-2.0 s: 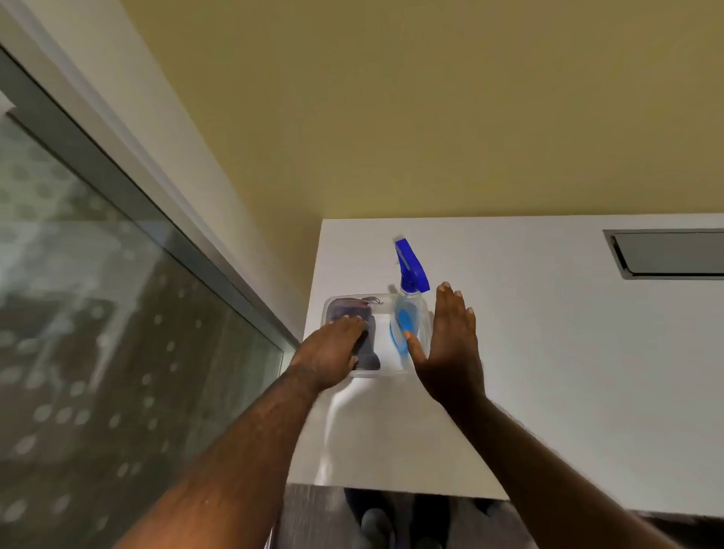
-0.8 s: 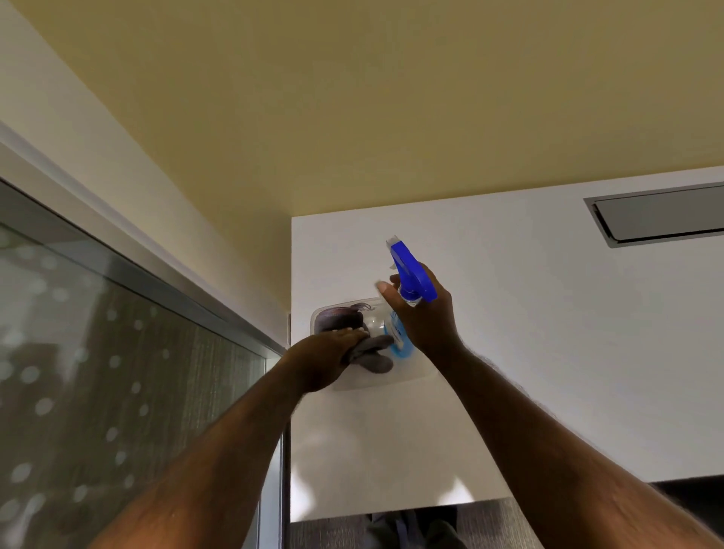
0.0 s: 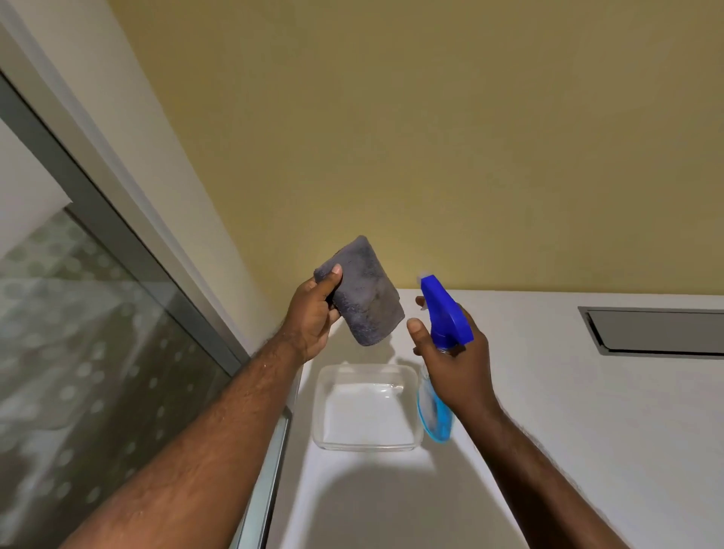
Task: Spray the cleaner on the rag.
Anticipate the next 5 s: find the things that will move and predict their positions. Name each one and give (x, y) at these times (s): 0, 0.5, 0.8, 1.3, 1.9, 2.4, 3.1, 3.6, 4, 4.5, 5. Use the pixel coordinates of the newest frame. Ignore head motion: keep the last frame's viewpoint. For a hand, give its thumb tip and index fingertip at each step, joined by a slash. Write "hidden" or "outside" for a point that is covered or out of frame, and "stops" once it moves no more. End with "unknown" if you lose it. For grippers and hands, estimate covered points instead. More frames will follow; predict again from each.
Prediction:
gray and orange rag: (363, 291) (373, 267) (378, 271) (378, 283) (370, 285) (375, 267) (373, 272) (342, 310) (322, 342) (320, 346) (331, 342)
spray bottle with blue nozzle: (439, 364) (434, 380) (437, 379) (437, 374) (437, 376) (427, 367) (420, 369) (402, 361) (394, 378) (392, 385) (395, 385)
left hand: (338, 269)/(349, 266) (351, 249)/(363, 248) (356, 252)/(367, 250) (359, 260)/(372, 257) (354, 261)/(368, 260) (357, 242)/(369, 241) (356, 245)/(369, 244) (317, 285)/(329, 283) (301, 317)/(310, 313) (299, 322)/(307, 317) (302, 317)/(312, 312)
right hand: (412, 320)/(424, 299) (392, 302)/(403, 322) (396, 296)/(404, 318) (395, 287)/(403, 315) (384, 288)/(394, 312) (390, 283)/(398, 309) (384, 281)/(393, 306) (385, 313)/(396, 335) (377, 339)/(392, 353) (379, 352)/(393, 363) (386, 357)/(400, 338)

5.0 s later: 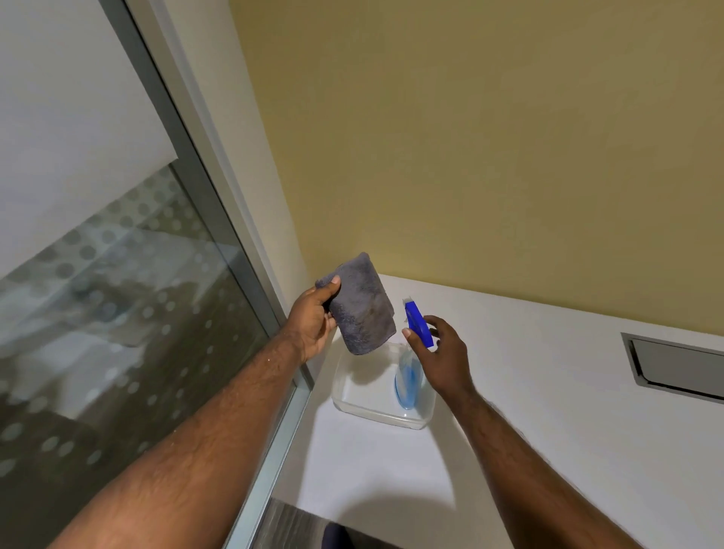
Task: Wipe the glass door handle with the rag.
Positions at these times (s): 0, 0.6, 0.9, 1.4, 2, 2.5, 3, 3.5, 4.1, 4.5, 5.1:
gray and orange rag: (360, 303) (315, 342) (253, 438) outside hidden hidden hidden hidden hidden hidden hidden
left hand: (339, 279)/(348, 278) (287, 316)/(299, 311) (212, 417)/(229, 404) outside unknown
right hand: (406, 331)/(424, 318) (347, 320)/(351, 299) (261, 411)/(256, 416) outside unknown

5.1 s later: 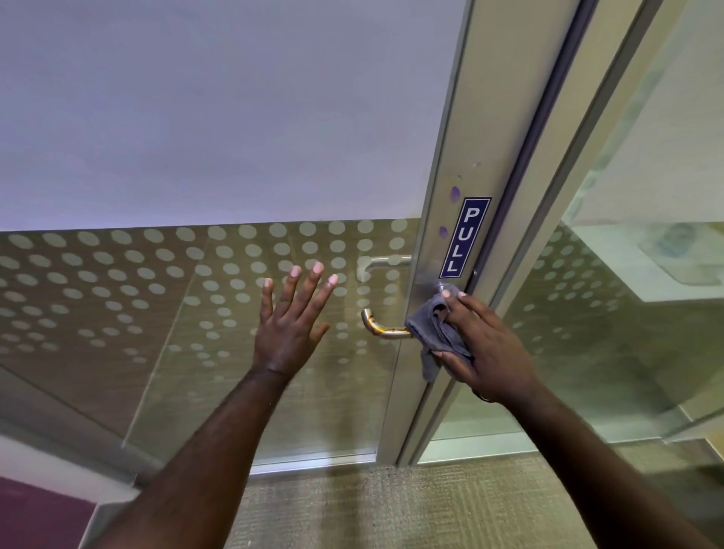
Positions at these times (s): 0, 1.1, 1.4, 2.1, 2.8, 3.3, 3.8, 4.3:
gray and orange rag: (437, 329) (368, 322) (396, 333) (399, 324) (410, 352) (369, 317) (372, 327) (350, 312)
right hand: (436, 345)/(445, 297) (366, 348)/(379, 308) (397, 338)/(404, 314) (394, 316)/(400, 318) (384, 314)/(400, 328) (359, 343)/(385, 310) (376, 348)/(393, 311) (330, 334)/(361, 292)

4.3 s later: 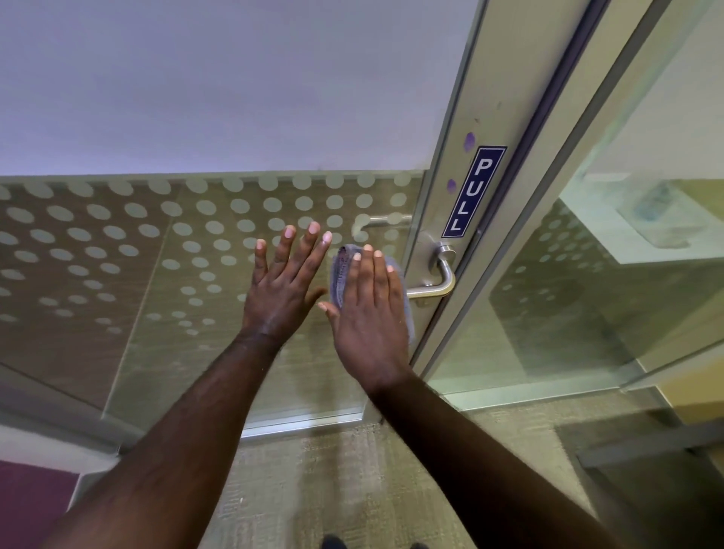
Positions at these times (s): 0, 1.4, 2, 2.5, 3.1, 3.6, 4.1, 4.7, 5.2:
gray and orange rag: (348, 274) (344, 282) (390, 309) (419, 303) (349, 285) (427, 301) (444, 295) (404, 359) (451, 304)
right hand: (328, 298)/(360, 252) (360, 306)/(367, 258) (386, 300)/(413, 295) (430, 306)/(432, 267) (369, 328)/(380, 268) (449, 306)/(436, 267) (462, 299)/(461, 272) (410, 359)/(410, 355) (461, 308)/(467, 278)

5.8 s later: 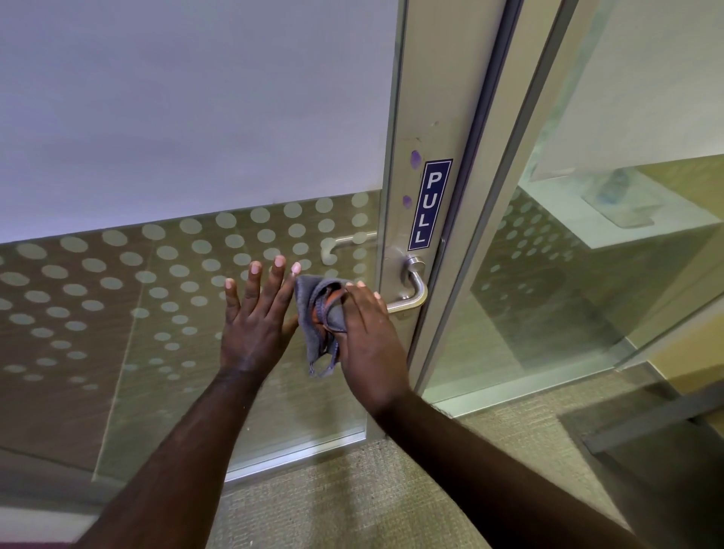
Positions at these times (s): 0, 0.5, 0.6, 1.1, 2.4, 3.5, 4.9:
gray and orange rag: (324, 317) (315, 333) (319, 341) (378, 360) (379, 214) (382, 188) (380, 259)
right hand: (340, 329)/(347, 292) (352, 340)/(336, 304) (359, 343)/(338, 313) (413, 358)/(403, 326) (413, 224)/(416, 179) (404, 215)/(420, 158) (401, 287)/(408, 241)

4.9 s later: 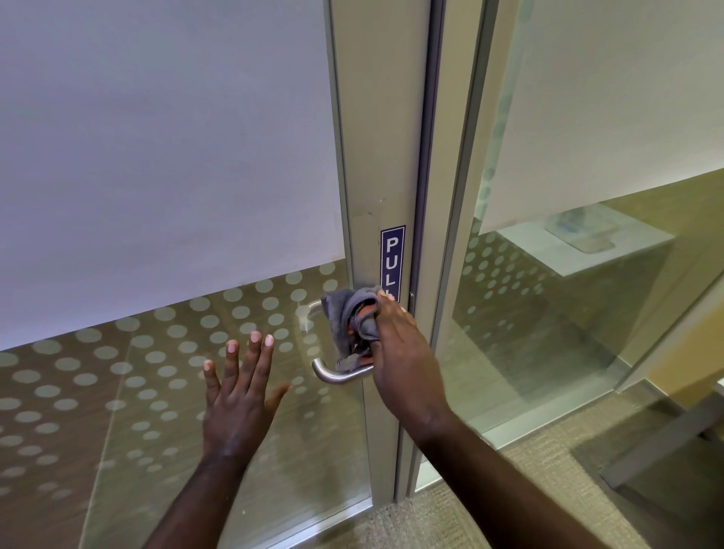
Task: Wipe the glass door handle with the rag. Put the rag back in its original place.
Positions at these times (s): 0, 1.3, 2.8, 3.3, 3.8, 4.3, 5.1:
gray and orange rag: (353, 321) (406, 477) outside (481, 547) (484, 491) (608, 436) outside
left hand: (288, 382)/(263, 333) (286, 399)/(261, 339) outside (432, 527)/(449, 509) (457, 500)/(437, 471) (581, 444)/(545, 399) outside
right hand: (376, 347)/(377, 301) (411, 463)/(389, 468) outside outside (531, 492)/(536, 464) (658, 458)/(686, 424) outside

